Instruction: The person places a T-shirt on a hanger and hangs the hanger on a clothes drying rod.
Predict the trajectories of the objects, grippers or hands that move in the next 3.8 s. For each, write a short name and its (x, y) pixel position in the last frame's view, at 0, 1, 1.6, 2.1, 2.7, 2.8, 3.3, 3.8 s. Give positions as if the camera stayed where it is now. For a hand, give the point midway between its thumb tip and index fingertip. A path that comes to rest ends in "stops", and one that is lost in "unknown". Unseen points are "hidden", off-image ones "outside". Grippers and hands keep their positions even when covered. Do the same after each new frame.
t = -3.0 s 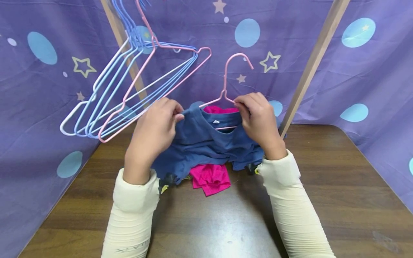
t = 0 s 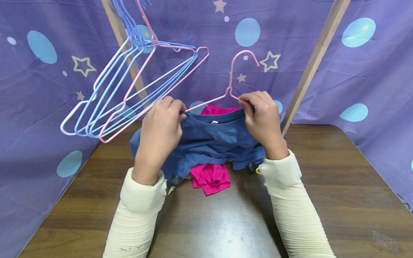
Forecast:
pink wire hanger: (229, 94) (226, 95) (225, 93) (226, 95) (227, 99) (228, 99) (231, 94) (228, 77)
left hand: (178, 112) (178, 112) (179, 113) (181, 115) (183, 121) (184, 120) (186, 117) (156, 96)
right hand: (235, 99) (232, 98) (215, 104) (220, 98) (223, 100) (224, 99) (226, 94) (225, 75)

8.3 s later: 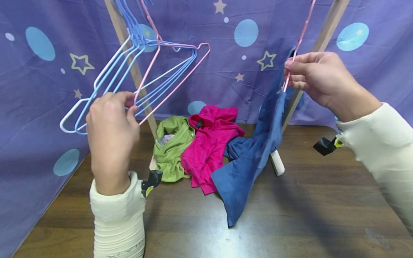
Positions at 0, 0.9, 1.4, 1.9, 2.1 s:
blue T-shirt: (259, 147) (286, 144) (294, 145) (283, 140) hidden
pink wire hanger: (293, 59) (307, 52) (307, 51) (302, 51) hidden
right hand: (281, 64) (298, 66) (299, 68) (296, 70) unknown

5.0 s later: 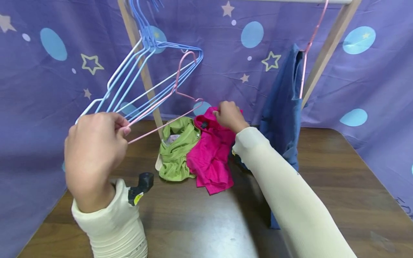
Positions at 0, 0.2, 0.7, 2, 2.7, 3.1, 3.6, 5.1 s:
pink wire hanger: (169, 109) (168, 110) (171, 118) (180, 111) (189, 106) (192, 106) (195, 106) (205, 103)
left hand: (121, 128) (121, 129) (122, 134) (130, 128) (141, 126) (144, 125) (143, 125) (152, 123)
right hand: (213, 114) (215, 117) (213, 123) (217, 106) (218, 97) (217, 98) (220, 102) (227, 97)

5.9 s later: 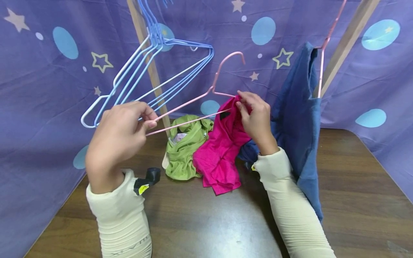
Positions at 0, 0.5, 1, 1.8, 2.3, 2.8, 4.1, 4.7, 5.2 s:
pink wire hanger: (208, 102) (211, 103) (215, 102) (218, 106) (217, 108) (220, 107) (223, 103) (226, 101) (232, 100)
magenta T-shirt: (221, 147) (221, 148) (220, 148) (219, 149) (219, 149) (220, 148) (226, 151) (228, 152) (229, 148)
left hand: (152, 122) (155, 123) (160, 123) (163, 124) (165, 122) (174, 111) (222, 148) (224, 145) (222, 144)
right hand: (233, 97) (237, 99) (240, 96) (232, 99) (224, 100) (227, 101) (232, 98) (236, 97) (241, 95)

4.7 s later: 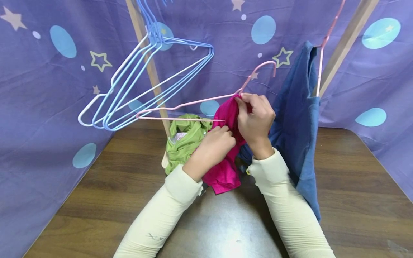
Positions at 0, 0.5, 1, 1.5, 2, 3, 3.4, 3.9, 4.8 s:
pink wire hanger: (226, 100) (231, 99) (234, 98) (238, 95) (240, 96) (245, 93) (252, 86) (253, 87) (246, 91)
magenta T-shirt: (227, 152) (228, 147) (226, 145) (222, 145) (222, 147) (220, 144) (214, 136) (206, 133) (204, 138)
left hand: (224, 145) (221, 144) (211, 139) (211, 139) (221, 138) (203, 130) (186, 120) (173, 113) (169, 113)
right hand: (236, 96) (240, 95) (244, 93) (248, 92) (248, 93) (253, 90) (258, 88) (257, 88) (249, 93)

